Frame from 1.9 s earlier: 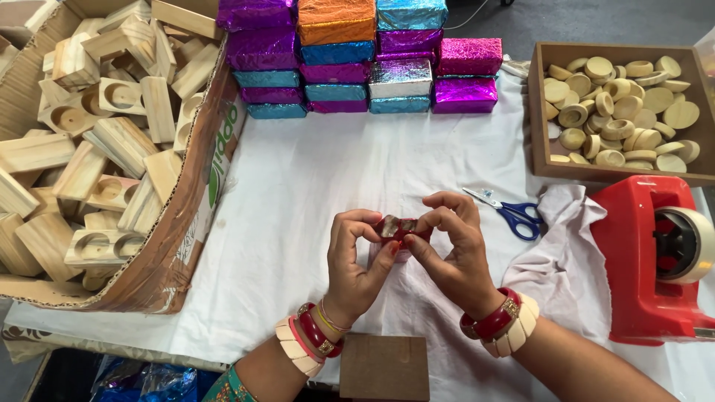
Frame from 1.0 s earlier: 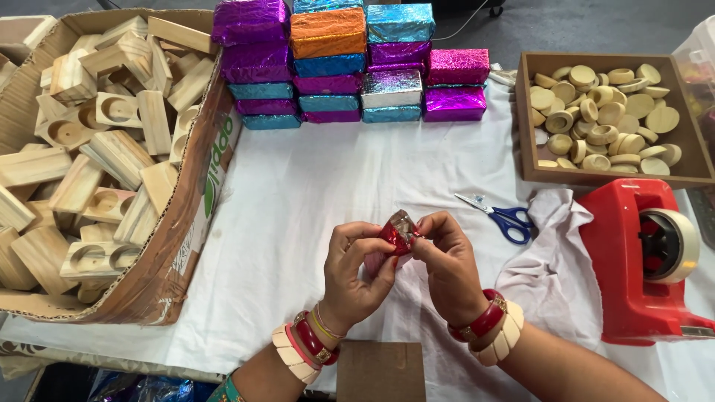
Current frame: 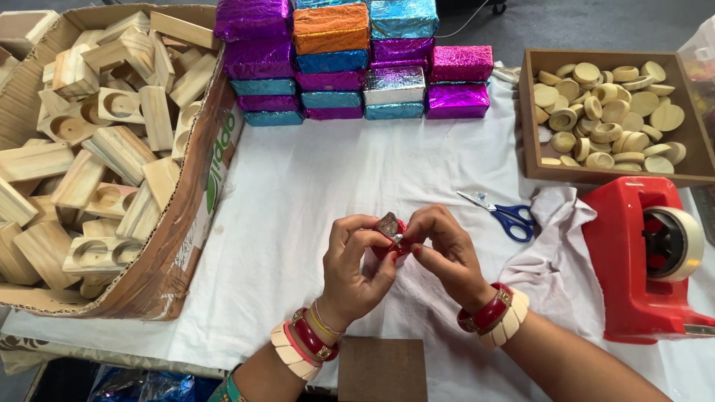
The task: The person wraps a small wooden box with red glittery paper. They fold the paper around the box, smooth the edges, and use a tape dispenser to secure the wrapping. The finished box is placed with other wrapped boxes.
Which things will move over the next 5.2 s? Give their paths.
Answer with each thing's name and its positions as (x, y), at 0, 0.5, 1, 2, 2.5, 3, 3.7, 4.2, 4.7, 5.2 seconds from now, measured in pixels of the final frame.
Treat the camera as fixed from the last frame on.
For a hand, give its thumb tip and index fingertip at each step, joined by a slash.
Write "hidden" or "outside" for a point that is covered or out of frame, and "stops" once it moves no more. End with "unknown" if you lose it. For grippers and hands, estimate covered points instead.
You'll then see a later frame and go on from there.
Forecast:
small box wrapped in red glittery paper: (391, 238) (389, 245) (387, 246) (392, 246) (390, 244) (388, 245) (390, 241) (382, 234) (410, 240) (408, 244)
left hand: (393, 253)/(386, 242) (391, 254)/(370, 212) (387, 253)/(375, 213) (396, 254)/(379, 216) (392, 252)/(370, 222) (400, 254)/(373, 225) (394, 249)/(369, 217) (352, 218)/(342, 191) (402, 264)/(392, 241) (394, 265)/(378, 252)
right hand: (418, 252)/(409, 241) (413, 262)/(416, 233) (410, 254)/(418, 241) (413, 251)/(418, 242) (412, 247)/(417, 240) (411, 248)/(415, 245) (438, 259)/(411, 243) (392, 270)/(391, 214) (422, 252)/(416, 225) (425, 256)/(414, 232)

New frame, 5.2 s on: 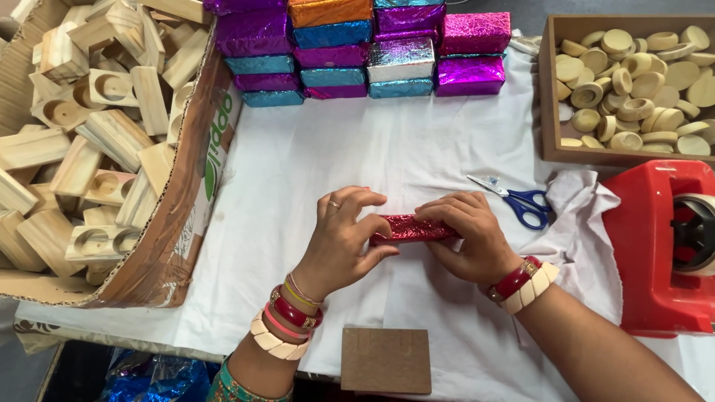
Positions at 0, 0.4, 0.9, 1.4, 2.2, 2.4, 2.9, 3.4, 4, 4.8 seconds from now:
small box wrapped in red glittery paper: (413, 229) (414, 226) (411, 229) (410, 225) (419, 218) (417, 213) (402, 194) (413, 187) (407, 187) (413, 197)
left hand: (398, 250)/(382, 237) (393, 246)/(379, 237) (401, 261)/(393, 230) (397, 237)/(388, 232) (406, 229)/(392, 214) (406, 226)/(391, 212) (385, 199)/(373, 200) (391, 197)/(380, 198) (384, 196)/(370, 195) (400, 206)/(386, 202)
right hand: (432, 241)/(421, 216) (432, 243)/(419, 216) (432, 243)/(418, 216) (413, 242)/(412, 226) outside outside outside outside outside outside

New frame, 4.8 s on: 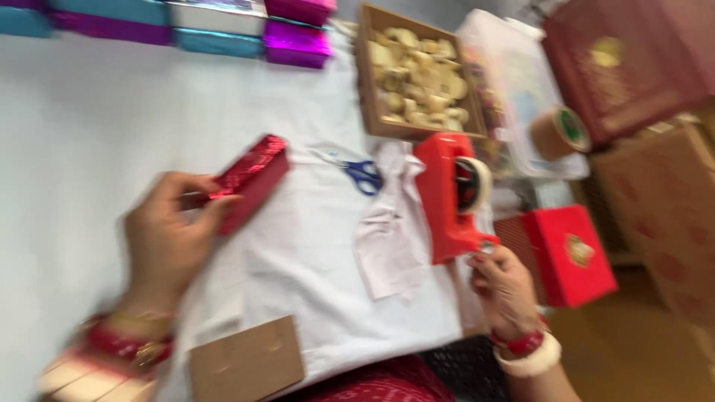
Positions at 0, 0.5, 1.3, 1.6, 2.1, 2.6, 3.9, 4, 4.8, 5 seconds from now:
small box wrapped in red glittery paper: (246, 183) (247, 192) (233, 210) (226, 221) (238, 216) (247, 217) (222, 198) (217, 197) (246, 193) (241, 197)
left hand: (231, 195)/(212, 192) (227, 201)/(218, 198) (220, 221)/(205, 212) (221, 219)/(207, 207) (230, 225)/(210, 222) (223, 214)/(209, 199) (206, 216)/(182, 176) (206, 215)/(179, 175) (251, 225)/(199, 170) (219, 209)/(201, 171)
right hand: (483, 257)/(486, 261) (454, 265)/(455, 264) (259, 226)/(228, 195) (245, 220)/(197, 189) (246, 226)/(188, 117) (264, 239)/(213, 167) (275, 223)/(255, 188) (282, 206)/(265, 171) (268, 188)/(269, 181) (261, 188)/(264, 180)

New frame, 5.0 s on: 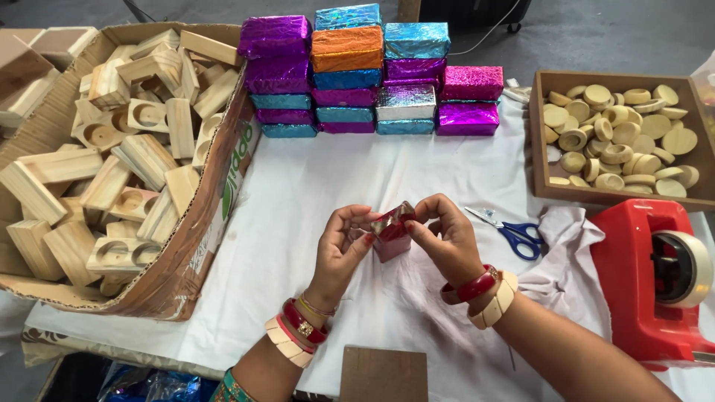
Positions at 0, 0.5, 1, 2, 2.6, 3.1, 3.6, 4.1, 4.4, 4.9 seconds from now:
small box wrapped in red glittery paper: (392, 231) (390, 229) (391, 239) (391, 235) (391, 239) (395, 240) (394, 240) (396, 244) (389, 246) (388, 242)
left hand: (373, 238)/(369, 209) (383, 238)/(381, 215) (392, 248)/(386, 222) (386, 241)/(383, 221) (380, 237)/(377, 224) (379, 240)/(383, 235) (380, 243)/(385, 239) (397, 266)/(391, 241) (388, 264)/(378, 230) (379, 249)/(374, 235)
right hand: (410, 226)/(414, 219) (410, 230)/(412, 226) (405, 230)/(401, 209) (412, 239)/(411, 232) (414, 239)/(415, 236) (410, 239)/(412, 239) (409, 240)/(410, 238) (408, 246)/(404, 221) (407, 248)/(402, 224) (400, 249)/(415, 212)

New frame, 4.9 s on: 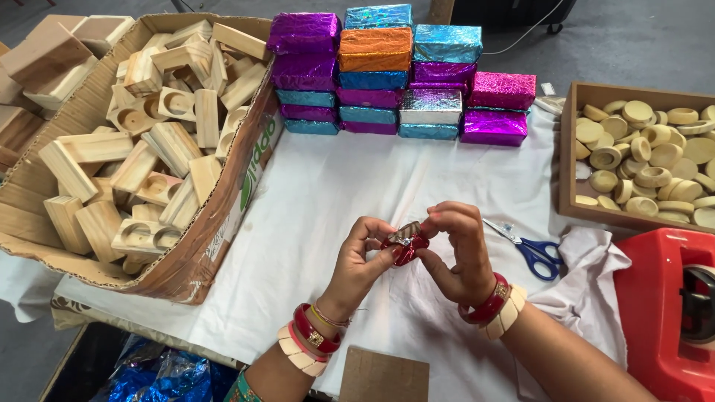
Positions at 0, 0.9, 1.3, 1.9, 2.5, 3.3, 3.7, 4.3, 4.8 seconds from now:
small box wrapped in red glittery paper: (406, 243) (406, 238) (403, 236) (400, 228) (397, 230) (398, 230) (404, 235) (407, 238) (411, 241)
left hand: (396, 250)/(392, 236) (411, 268)/(382, 247) (408, 257)/(396, 244) (406, 245)/(398, 243) (406, 247)/(398, 245) (406, 243)/(400, 239) (411, 247)/(398, 232) (403, 246)/(397, 228) (408, 247)/(405, 242)
right hand: (418, 252)/(434, 216) (438, 251)/(435, 229) (425, 250)/(420, 231) (418, 234)/(419, 209) (419, 236)/(422, 228) (419, 234)/(415, 229) (424, 235)/(417, 223) (424, 236)/(418, 222) (428, 238)/(425, 236)

